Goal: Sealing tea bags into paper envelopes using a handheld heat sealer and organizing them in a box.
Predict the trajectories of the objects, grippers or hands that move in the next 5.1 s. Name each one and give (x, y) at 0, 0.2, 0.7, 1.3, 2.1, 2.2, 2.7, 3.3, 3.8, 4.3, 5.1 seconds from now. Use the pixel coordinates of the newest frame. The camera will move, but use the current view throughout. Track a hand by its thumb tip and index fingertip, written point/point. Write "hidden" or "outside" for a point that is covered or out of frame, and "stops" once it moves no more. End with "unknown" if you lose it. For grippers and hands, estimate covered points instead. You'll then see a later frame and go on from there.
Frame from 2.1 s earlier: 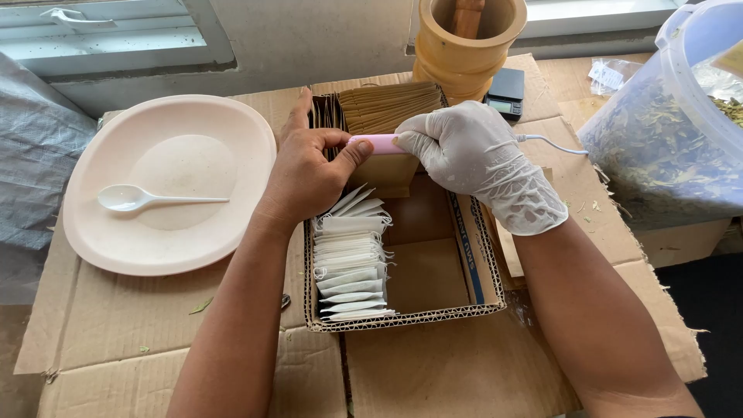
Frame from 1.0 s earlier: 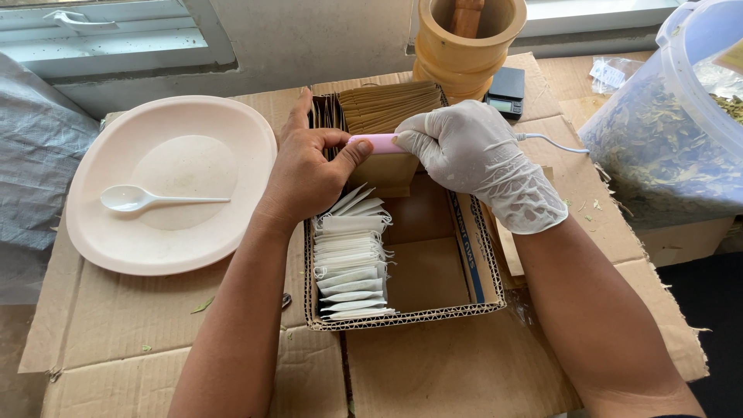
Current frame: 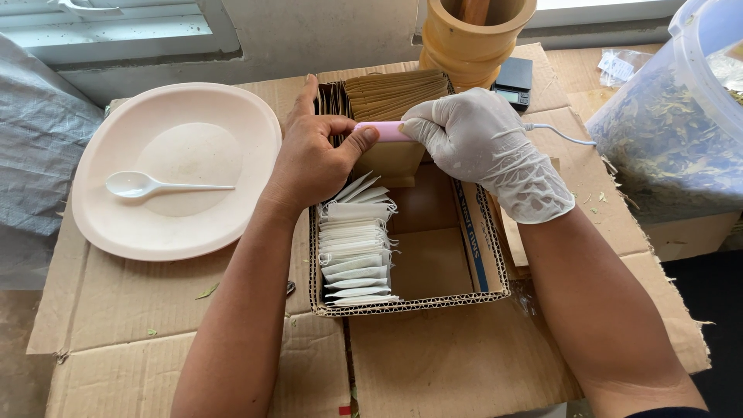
pink handheld heat sealer: (426, 131) (426, 131) (426, 131) (450, 116) (481, 87) (507, 89) (614, 61) (592, 83) (564, 125) (574, 132) (587, 135)
brown paper envelope: (388, 160) (388, 159) (388, 160) (406, 158) (410, 148) stops
left hand: (374, 130)/(375, 134) (374, 130)/(375, 135) (374, 130)/(375, 132) (385, 147)/(366, 129) (386, 140)/(362, 112) (395, 135)/(377, 91) (505, 118)/(500, 53) (507, 127)/(500, 95) (517, 169)/(506, 118) (519, 176)/(506, 131) (522, 161)/(507, 126)
right hand: (409, 125)/(424, 143) (410, 123)/(424, 142) (410, 124)/(420, 142) (424, 114)/(421, 115) (458, 97)/(456, 66) (472, 106)/(474, 63) (542, 100)/(530, 77) (535, 129)/(537, 97) (515, 166)/(524, 137) (512, 169)/(540, 143) (572, 156)/(565, 130)

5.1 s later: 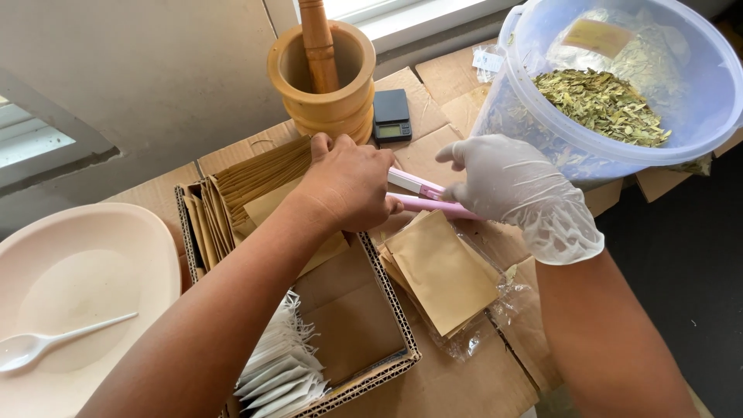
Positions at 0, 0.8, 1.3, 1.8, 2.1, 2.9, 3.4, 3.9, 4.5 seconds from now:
pink handheld heat sealer: (432, 197) (417, 183) (428, 179) (384, 201) stops
brown paper envelope: (296, 226) (296, 226) (296, 226) (296, 226) (296, 226) (285, 207) (286, 219) (273, 226) (290, 217)
left hand: (404, 208)/(384, 173) (401, 194)/(382, 190) (393, 203)/(386, 192) (344, 204)/(342, 181) (270, 219)/(258, 202) (242, 214)/(232, 201) (220, 245)/(203, 213) (236, 237)/(234, 233) (236, 218)/(243, 183)
right hand: (447, 190)/(438, 161) (442, 182)/(412, 169) (455, 199)/(413, 175) (374, 209)/(348, 191) (321, 212)/(289, 180) (309, 227)/(291, 152) (299, 204)/(263, 197) (293, 189)/(264, 189) (317, 224)/(301, 186)

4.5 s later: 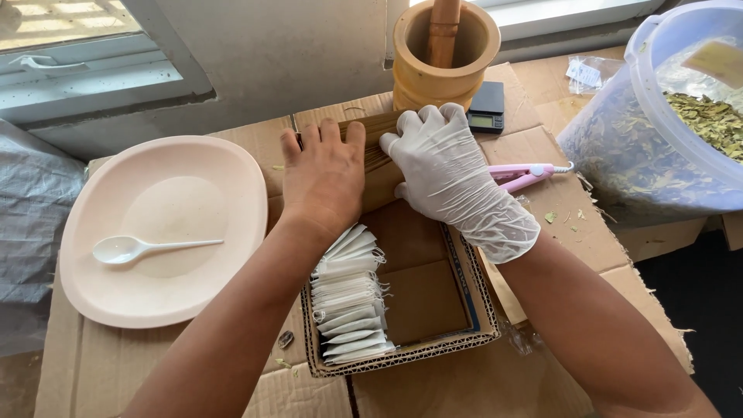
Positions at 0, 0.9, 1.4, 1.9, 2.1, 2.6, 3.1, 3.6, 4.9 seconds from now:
brown paper envelope: (381, 183) (380, 176) (386, 177) (385, 180) (383, 175) (383, 182) (385, 184) (387, 186) (394, 173)
left hand: (337, 173)/(351, 142) (341, 153)/(350, 124) (350, 177)/(359, 117) (353, 178)/(363, 141) (360, 167)/(363, 137) (361, 174)/(356, 135) (353, 183)/(358, 136) (372, 194)/(368, 139) (341, 167)/(354, 177)
right hand: (405, 195)/(400, 156) (412, 195)/(400, 135) (408, 190)/(398, 135) (407, 191)/(394, 126) (408, 177)/(393, 133) (410, 184)/(392, 130) (412, 190)/(396, 124) (406, 196)/(392, 143) (412, 175)/(411, 115)

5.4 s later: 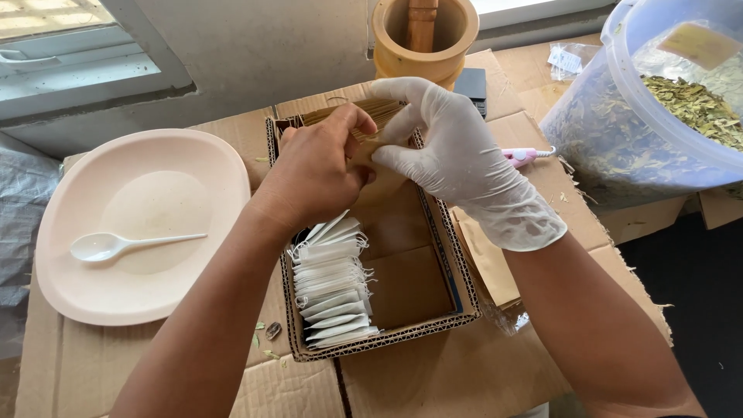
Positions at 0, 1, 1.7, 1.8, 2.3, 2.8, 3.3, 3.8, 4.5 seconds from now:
brown paper envelope: (374, 166) (351, 168) (363, 174) (362, 173) (364, 178) (370, 175) stops
left hand: (368, 173)/(370, 139) (331, 155)/(332, 145) (318, 161)/(325, 150) (325, 164)/(326, 148) (343, 180)/(341, 139) (350, 192)/(349, 157) (351, 179)/(355, 146) (343, 178)/(348, 150) (329, 200)/(330, 161)
right hand: (371, 156)/(360, 90) (376, 153)/(350, 143) (397, 157)/(389, 127) (396, 166)/(386, 126) (392, 173)/(380, 149) (413, 164)/(399, 141) (396, 169)/(379, 134) (395, 168)/(392, 144) (364, 209)/(349, 175)

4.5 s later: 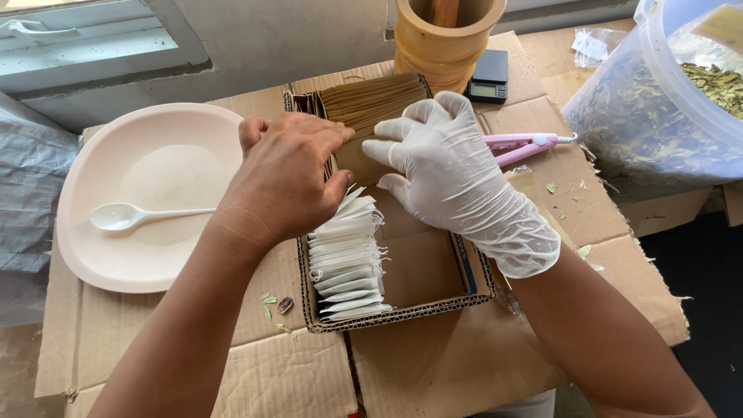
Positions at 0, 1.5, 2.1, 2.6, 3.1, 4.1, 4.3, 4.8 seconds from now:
white tea bag: hidden (344, 183) (346, 166) (361, 148) (412, 152) (404, 151) (393, 157) (393, 157)
white tea bag: hidden hidden hidden (354, 199) (354, 199) (354, 199) (354, 199) (334, 209)
left hand: (348, 175)/(350, 136) (336, 184)/(331, 177) (324, 171)/(326, 161) (333, 148)/(336, 135) (386, 138)/(397, 138) (351, 169)/(351, 176) (341, 186)/(347, 188) (312, 205)/(312, 177)
right hand: (383, 186)/(369, 151) (347, 183)/(324, 131) (352, 193)/(326, 131) (363, 165)/(344, 150) (414, 147)/(393, 115) (405, 183)/(401, 185) (396, 207)/(380, 194) (365, 208)/(353, 224)

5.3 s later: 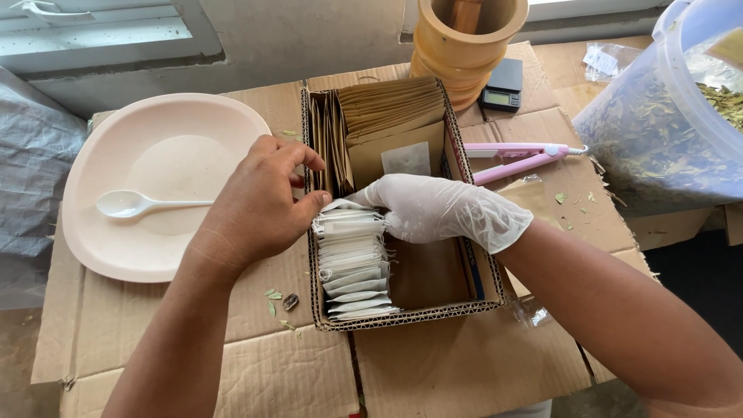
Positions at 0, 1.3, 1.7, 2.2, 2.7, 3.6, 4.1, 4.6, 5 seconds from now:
white tea bag: (347, 206) (349, 206) (358, 208) (363, 211) (363, 208) (352, 214) (354, 209) (413, 173) (413, 167)
left hand: (323, 198)/(323, 177) (355, 232)/(343, 220) (343, 230)/(341, 248) (329, 217)/(336, 237) (336, 221)/(336, 232) (359, 231)/(340, 200) (360, 216)/(351, 200) (388, 174)/(385, 161) (392, 168)/(396, 148)
right hand: (393, 220)/(337, 228) (405, 204)/(354, 202) (399, 215)/(356, 221) (401, 221)/(379, 232) (396, 224)/(358, 212) (387, 231)/(357, 221) (395, 217)/(363, 199) (442, 163)/(420, 154) (449, 165)/(438, 145)

